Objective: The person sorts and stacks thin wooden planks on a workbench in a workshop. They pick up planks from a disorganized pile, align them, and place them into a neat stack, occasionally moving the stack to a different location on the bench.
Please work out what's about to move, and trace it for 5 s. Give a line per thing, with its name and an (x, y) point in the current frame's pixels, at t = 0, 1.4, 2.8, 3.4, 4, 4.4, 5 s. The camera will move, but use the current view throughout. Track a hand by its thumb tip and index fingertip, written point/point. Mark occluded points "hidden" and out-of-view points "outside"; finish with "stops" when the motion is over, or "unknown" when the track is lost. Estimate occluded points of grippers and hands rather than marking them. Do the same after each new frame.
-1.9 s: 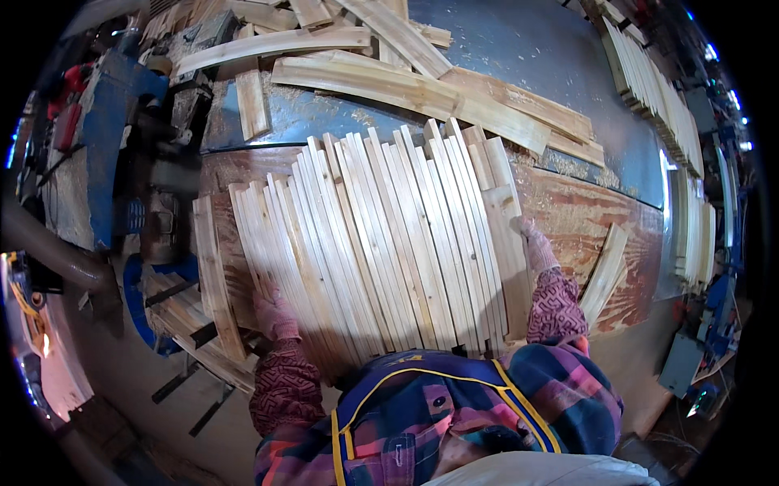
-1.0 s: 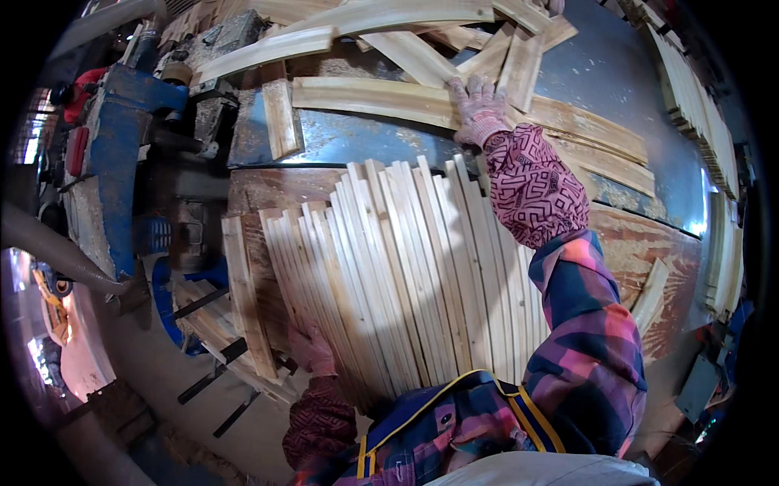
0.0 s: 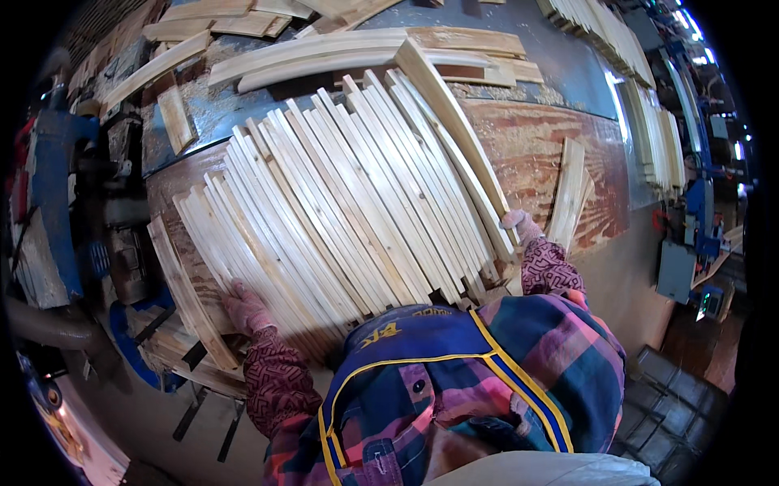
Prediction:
light wooden plank: (466, 140) (460, 164) stops
pinkish wooden plank: (353, 46) (362, 47) (402, 6) stops
yellowish wooden plank: (359, 66) (359, 66) (421, 72) (426, 39) (550, 149) (485, 158) (472, 126)
tan wooden plank: (456, 40) (456, 40) (456, 40) (456, 40) (456, 40) (456, 40) (425, 42)
left hand: (236, 287)/(223, 299) (233, 290)/(225, 301) (232, 279)/(225, 294) (231, 293)/(225, 298) (231, 278)/(225, 297) (231, 281)/(220, 299) (248, 299)/(232, 294)
right hand: (502, 216)/(492, 216) (447, 66)/(422, 35) (439, 57)/(429, 33) (464, 52)/(455, 37) (556, 151)/(553, 150) (494, 173)/(498, 167) (448, 31)/(436, 17)

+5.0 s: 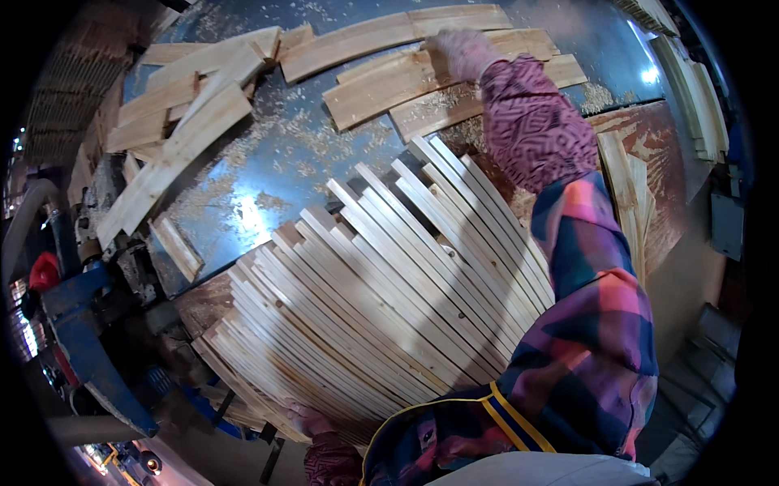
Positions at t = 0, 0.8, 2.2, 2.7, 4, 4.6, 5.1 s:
tan wooden plank: (436, 70) (476, 78) (452, 42) (419, 39) hidden hidden hidden
sawdust-covered wooden plank: (481, 97) (481, 97) (487, 74) (463, 33) hidden hidden hidden
long pale wooden plank: hidden hidden hidden hidden (321, 65) (242, 69) (210, 170)
left hand: (307, 399)/(291, 393) (291, 405)/(283, 399) (284, 404)/(278, 396) (284, 411)/(282, 396) (287, 400)/(289, 403) (291, 401)/(287, 401) (295, 400)/(291, 401)
right hand: (463, 51)/(441, 32) (510, 88)/(480, 57) (495, 74)/(478, 51) (454, 33)/(439, 16) (522, 215)/(531, 180) (328, 73)/(307, 27) (282, 177)/(277, 150)

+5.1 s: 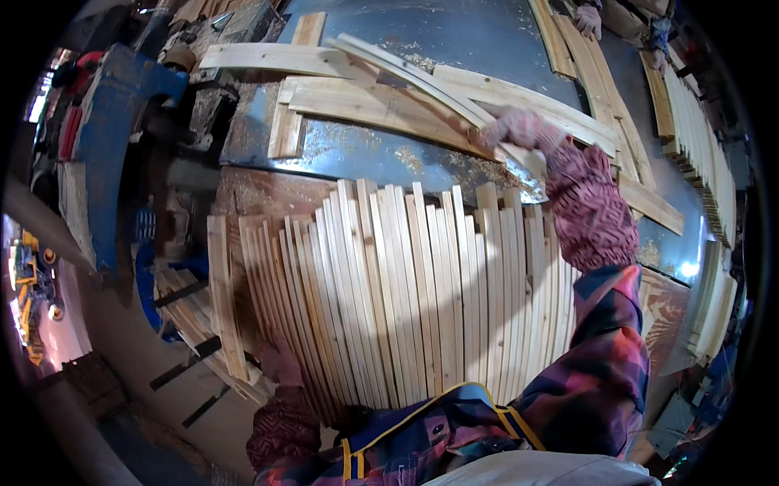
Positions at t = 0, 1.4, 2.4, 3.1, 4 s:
long pale wooden plank: (432, 91) (275, 300) (271, 300) (269, 300) (279, 291)
smooth wooden plank: (383, 107) (372, 76) (291, 285) (288, 296) (297, 276)
thin pale wooden plank: hidden hidden (422, 58) (388, 37) (266, 272)
left hand: (275, 332)/(263, 332) (289, 349)/(277, 335) (294, 341)/(284, 319) (285, 364)/(286, 356) (297, 338)/(283, 317)
right hand: (479, 143)/(472, 124) (415, 116)/(430, 73) (299, 352)/(290, 314) (400, 60)/(399, 34) (307, 363)/(305, 327)

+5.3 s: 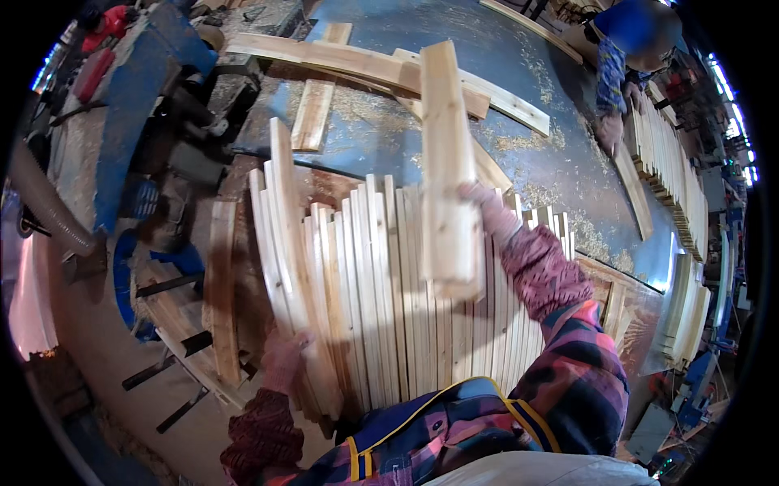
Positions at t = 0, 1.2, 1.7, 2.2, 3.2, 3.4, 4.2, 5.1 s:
long pale wooden plank: (284, 273) (275, 280) (285, 278) (281, 268) (269, 266) (282, 261) (367, 216) (367, 216)
smooth wooden plank: (295, 267) (297, 276) (293, 308) (305, 323) (302, 361) stops
thin pale wooden plank: (296, 237) (304, 251) (295, 288) (312, 316) (310, 369) (310, 369) hidden hidden
broad tan wooden plank: (448, 170) (318, 260) (312, 292) (326, 316) (326, 365) (326, 365) hidden hidden
wide knotty wooden plank: (481, 158) (484, 127) (510, 185) (480, 294) (448, 334) (436, 341) (204, 396) (187, 364)
left hand: (302, 339)/(290, 326) (276, 325)/(288, 321) (302, 330)/(274, 321) (304, 325)/(282, 311) (266, 329)/(279, 316) (287, 346)/(286, 333) (216, 422)/(214, 399) (197, 372)/(195, 371)
right hand: (447, 190)/(432, 190) (522, 172)/(524, 125) (581, 200)/(589, 190) (494, 336)/(501, 321) (472, 388)/(461, 361) (457, 402)/(444, 382) (252, 462)/(246, 444) (239, 430)/(240, 414)

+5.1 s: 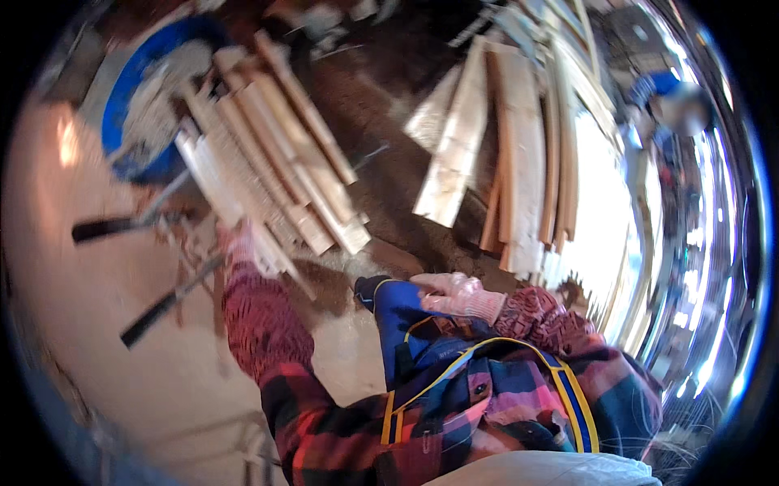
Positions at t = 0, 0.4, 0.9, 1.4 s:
long pale wooden plank: (521, 158) (521, 158) (427, 159) (482, 164)
wide knotty wooden plank: (231, 200) (270, 189) stops
left hand: (247, 218)/(236, 216) (465, 233)/(456, 211) (543, 185)/(526, 169) (589, 221)/(585, 196)
right hand: (428, 307)/(418, 283) (533, 281)/(528, 251) (608, 243)/(595, 228) (609, 260)/(596, 238)

